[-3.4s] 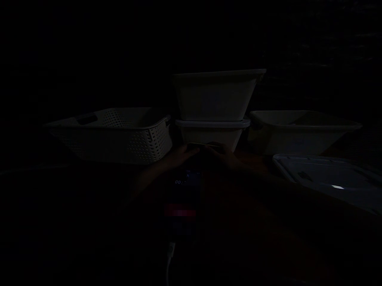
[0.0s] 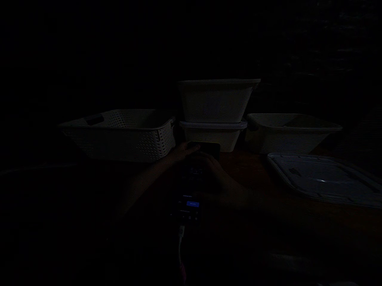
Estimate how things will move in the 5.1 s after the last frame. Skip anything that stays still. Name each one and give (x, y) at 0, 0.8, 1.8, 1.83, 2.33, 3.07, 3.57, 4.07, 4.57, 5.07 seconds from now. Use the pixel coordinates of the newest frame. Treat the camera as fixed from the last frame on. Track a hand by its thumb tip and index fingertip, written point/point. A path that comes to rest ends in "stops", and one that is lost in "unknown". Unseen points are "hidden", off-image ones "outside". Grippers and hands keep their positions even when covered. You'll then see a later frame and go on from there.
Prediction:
right hand: (197, 197)/(193, 159) (204, 180)/(195, 162) (202, 179)/(194, 169) (201, 179)/(194, 170) (199, 178)/(193, 171) (209, 184)/(212, 191) (221, 157)/(219, 153) (217, 155)/(218, 146) stops

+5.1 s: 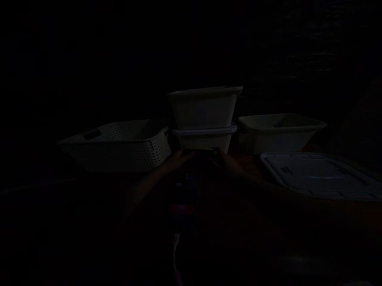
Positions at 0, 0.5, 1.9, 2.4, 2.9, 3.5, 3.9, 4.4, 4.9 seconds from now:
yellow and dark sponge: (198, 155) (201, 154) (201, 154) (202, 154) (203, 153) (202, 152) (200, 151) (209, 150) (206, 153)
right hand: (209, 160)/(211, 152) (210, 158)/(212, 151) (209, 159)/(209, 149) (209, 157)/(210, 148) (211, 157)/(211, 147) (209, 159)/(211, 149) (212, 151)/(211, 151) (215, 147)/(214, 145) (211, 162)/(210, 149)

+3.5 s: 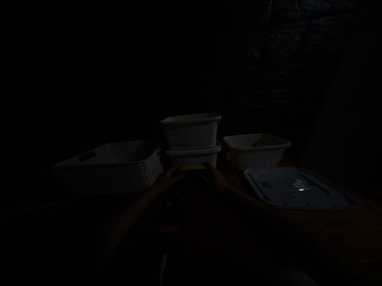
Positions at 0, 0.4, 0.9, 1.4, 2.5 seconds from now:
left hand: (184, 174)/(183, 167) (184, 173)/(182, 164) (185, 174)/(186, 163) (184, 177)/(188, 164) (191, 184)/(191, 166)
right hand: (199, 176)/(200, 167) (201, 169)/(201, 169) (203, 166)/(202, 163) (200, 180)/(198, 167) (201, 178)/(196, 167)

